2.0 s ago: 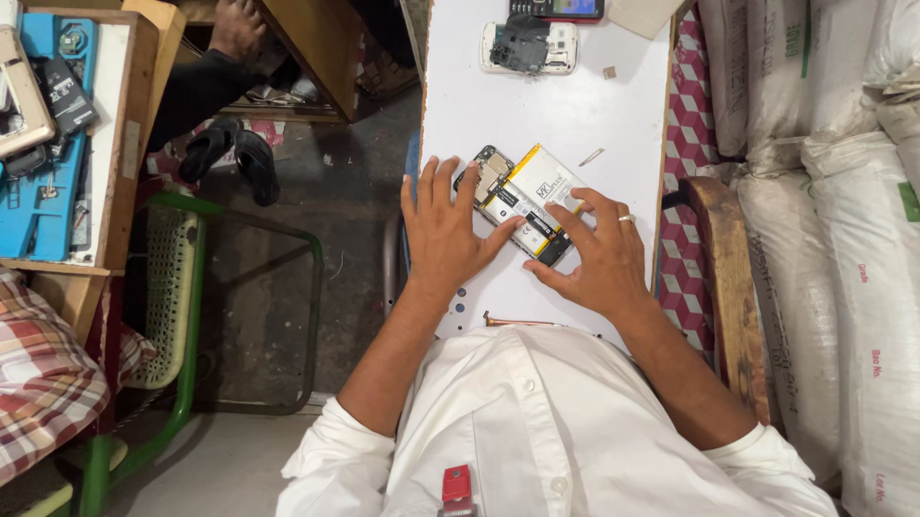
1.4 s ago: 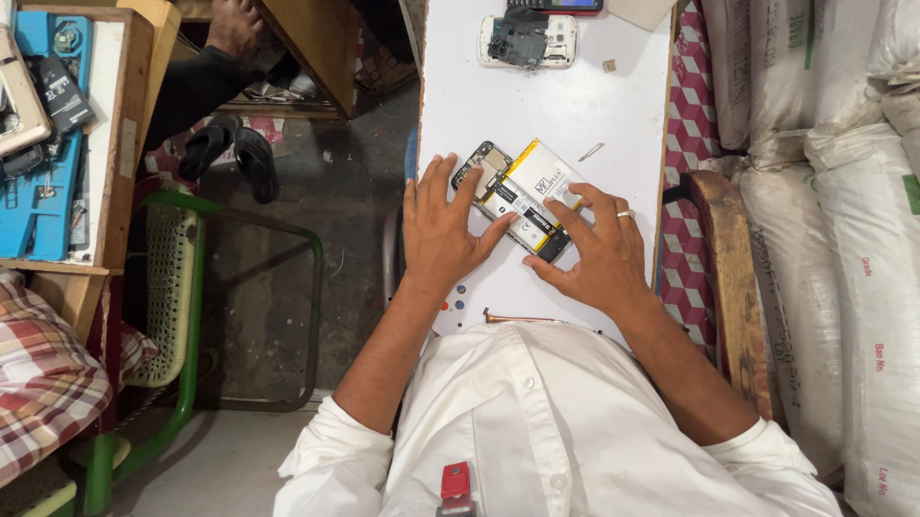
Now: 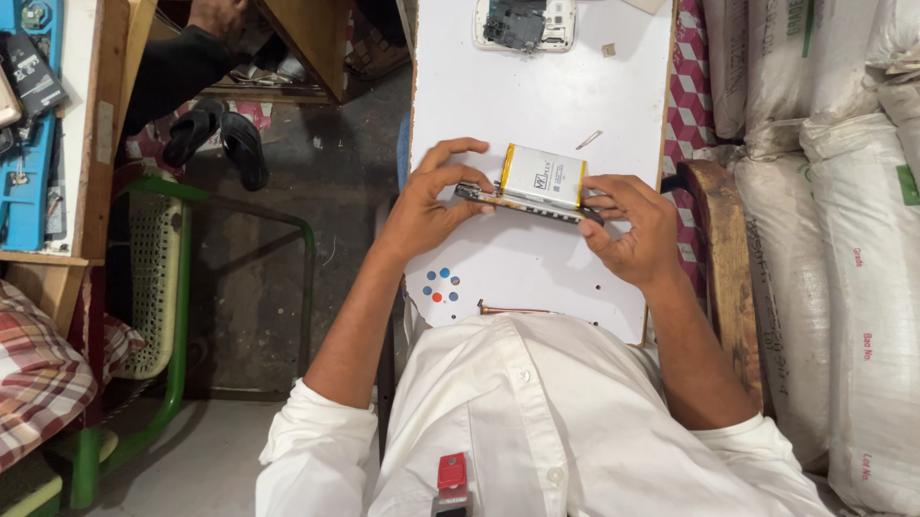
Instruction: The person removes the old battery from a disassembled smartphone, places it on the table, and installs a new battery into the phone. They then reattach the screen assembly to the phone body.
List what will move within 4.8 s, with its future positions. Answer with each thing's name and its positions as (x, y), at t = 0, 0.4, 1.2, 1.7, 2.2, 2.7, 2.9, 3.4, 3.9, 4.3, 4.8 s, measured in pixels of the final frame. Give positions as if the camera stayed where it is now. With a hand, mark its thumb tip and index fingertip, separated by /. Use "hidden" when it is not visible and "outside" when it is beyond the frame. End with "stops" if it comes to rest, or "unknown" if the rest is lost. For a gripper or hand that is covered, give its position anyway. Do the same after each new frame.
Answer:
left hand: (495, 218)/(490, 192) (510, 221)/(495, 193) (531, 223)/(502, 195) (526, 228)/(495, 206) (530, 233)/(491, 203) (532, 230)/(492, 202) stops
right hand: (575, 222)/(586, 178) (576, 222)/(591, 193) (583, 224)/(594, 204) (572, 239)/(592, 208) (562, 232)/(587, 203) (562, 234)/(587, 203) (571, 208)/(581, 195) (521, 215)/(524, 206) stops

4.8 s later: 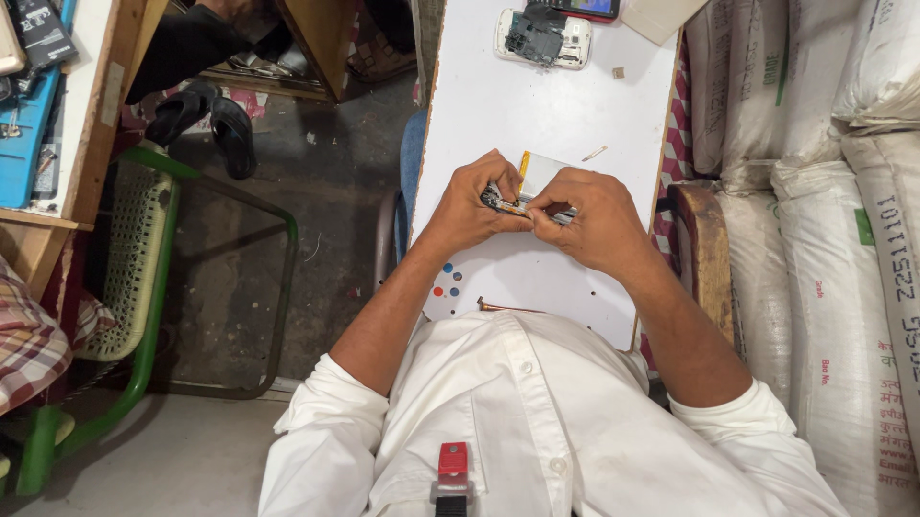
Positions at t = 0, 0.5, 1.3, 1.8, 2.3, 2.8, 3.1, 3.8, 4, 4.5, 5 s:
white battery with yellow edges: (553, 174) (555, 183) (546, 188) stops
right hand: (532, 216)/(533, 203) (538, 228)/(540, 217) stops

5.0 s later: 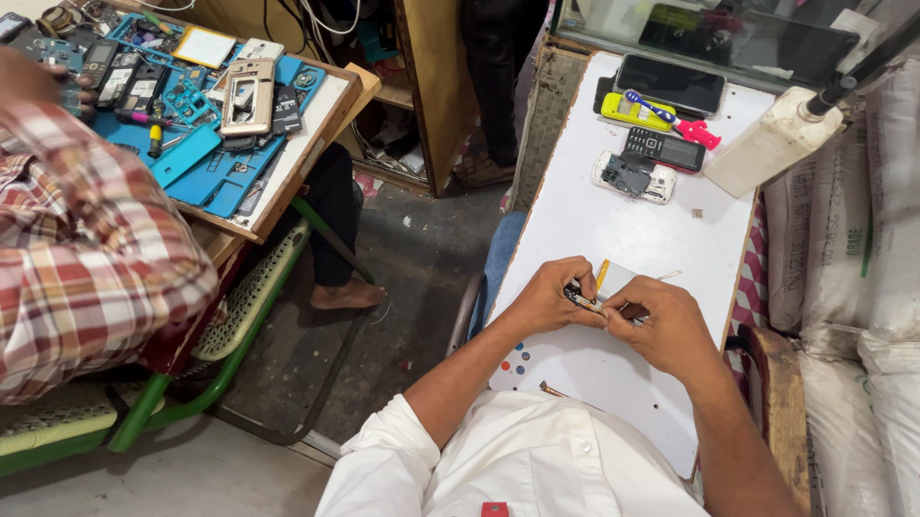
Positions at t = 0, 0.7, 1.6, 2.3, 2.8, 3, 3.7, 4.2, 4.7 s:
opened black smartphone: (604, 307) (605, 312) (615, 321) (615, 321) (615, 306) (622, 312) (581, 297) (588, 303) (588, 304)
white battery with yellow edges: (621, 281) (625, 285) (632, 292) (634, 291) (637, 286) (642, 293) (626, 283) (632, 301) (631, 304)
left hand: (607, 326)/(582, 298) (609, 329)/(583, 301) (609, 336)/(581, 302) (609, 339)/(584, 302) (607, 325)/(550, 225) (608, 330)/(564, 267) (604, 291)/(598, 274) (609, 304)/(606, 280) (607, 302)/(605, 281)
right hand: (605, 316)/(608, 306) (607, 316)/(608, 309) (641, 348)/(635, 312) (650, 346)/(632, 305) (655, 337)/(637, 297) (663, 341)/(646, 303) (627, 335)/(616, 305) (676, 330)/(669, 297) (668, 323)/(662, 298)

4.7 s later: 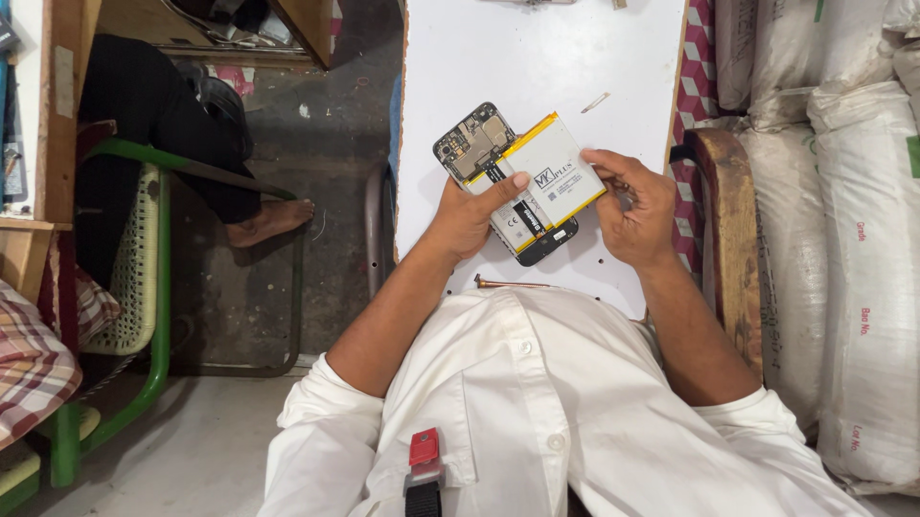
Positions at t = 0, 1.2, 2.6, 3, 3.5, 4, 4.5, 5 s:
white battery with yellow edges: (555, 169) (563, 181) stops
left hand: (525, 176)/(522, 147) (539, 192)/(537, 163) (517, 181)/(524, 162) (515, 177)/(527, 152) (531, 209)/(525, 159) (534, 215)/(533, 180) (524, 197)/(522, 169) (520, 190)/(521, 167)
right hand: (603, 181)/(589, 152) (531, 210)/(572, 142) (557, 207)/(563, 151) (549, 219)/(562, 148) (566, 205)/(561, 147) stops

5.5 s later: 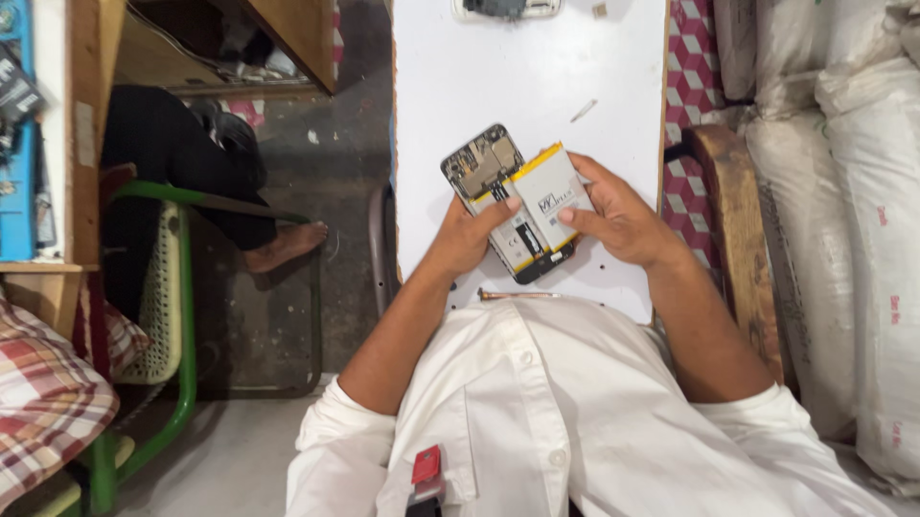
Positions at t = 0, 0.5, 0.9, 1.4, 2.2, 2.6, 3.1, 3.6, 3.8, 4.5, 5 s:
opened black smartphone: (507, 203) (505, 204) (506, 213) (510, 219) (512, 222) (513, 223) (514, 222) (515, 221) (513, 213) (504, 207) (517, 223)
white battery with yellow edges: (553, 195) (552, 194) (554, 204) (555, 216) (558, 216) (558, 218) (560, 217) (556, 212) (552, 200) (543, 186) (561, 217)
small square metal piece: (599, 10) (599, 10) (599, 10) (599, 10) (592, 52) (608, 34) (615, 58) (590, 53) (585, 45) stops
left hand: (516, 204)/(518, 176) (524, 198)/(523, 162) (527, 205)/(523, 172) (530, 215)/(531, 180) (535, 215)/(538, 183) (536, 219)/(539, 185) (538, 215)/(540, 184) (537, 208)/(536, 177) (530, 196)/(527, 168) (511, 191)/(508, 159) (531, 215)/(520, 186)
right hand: (562, 214)/(548, 156) (558, 210)/(554, 159) (595, 171)/(611, 131) (564, 131)/(590, 72) (590, 53)/(602, 45) (602, 43)/(608, 27) (597, 56)/(600, 45) (593, 58)/(583, 40) (600, 63)/(599, 17) (573, 212)/(580, 169) (551, 239)/(549, 195)

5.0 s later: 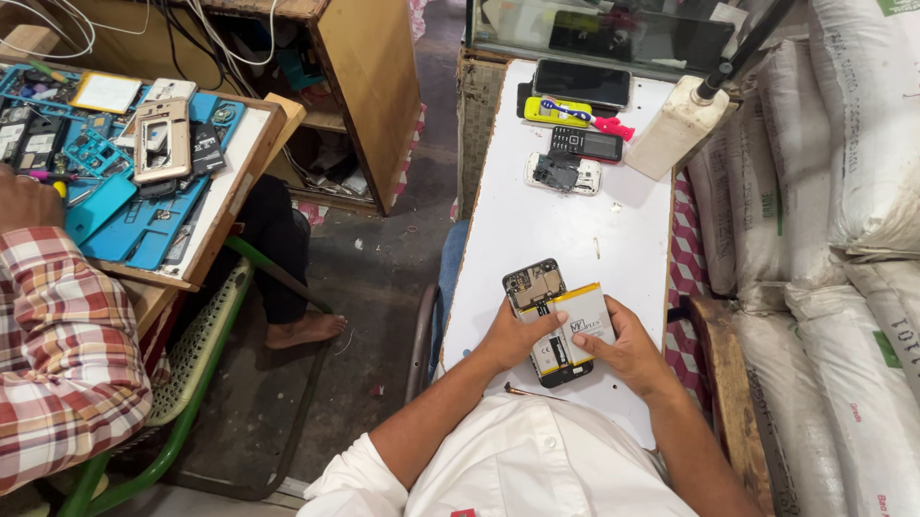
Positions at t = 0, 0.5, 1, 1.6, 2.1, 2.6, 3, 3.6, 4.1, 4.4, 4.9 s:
opened black smartphone: (548, 322) (548, 322) (549, 322) (558, 302) (532, 308) (536, 305) stops
white battery with yellow edges: (584, 323) (581, 324) (582, 320) (592, 308) (564, 319) (567, 319) (568, 317) (573, 319) stops
left hand: (562, 316)/(552, 295) (564, 318)/(559, 299) (565, 315)/(564, 291) (574, 307)/(554, 278) (553, 316)/(532, 285) (556, 316)/(536, 284) stops
right hand: (576, 338)/(575, 305) (572, 337)/(570, 309) (571, 337)/(572, 305) (580, 318)/(589, 294) (583, 327)/(602, 292) (590, 311)/(595, 298) (591, 310)/(596, 296) (580, 300)/(582, 279) (569, 295)/(563, 285) (564, 294)/(563, 285) (561, 289)/(563, 284)

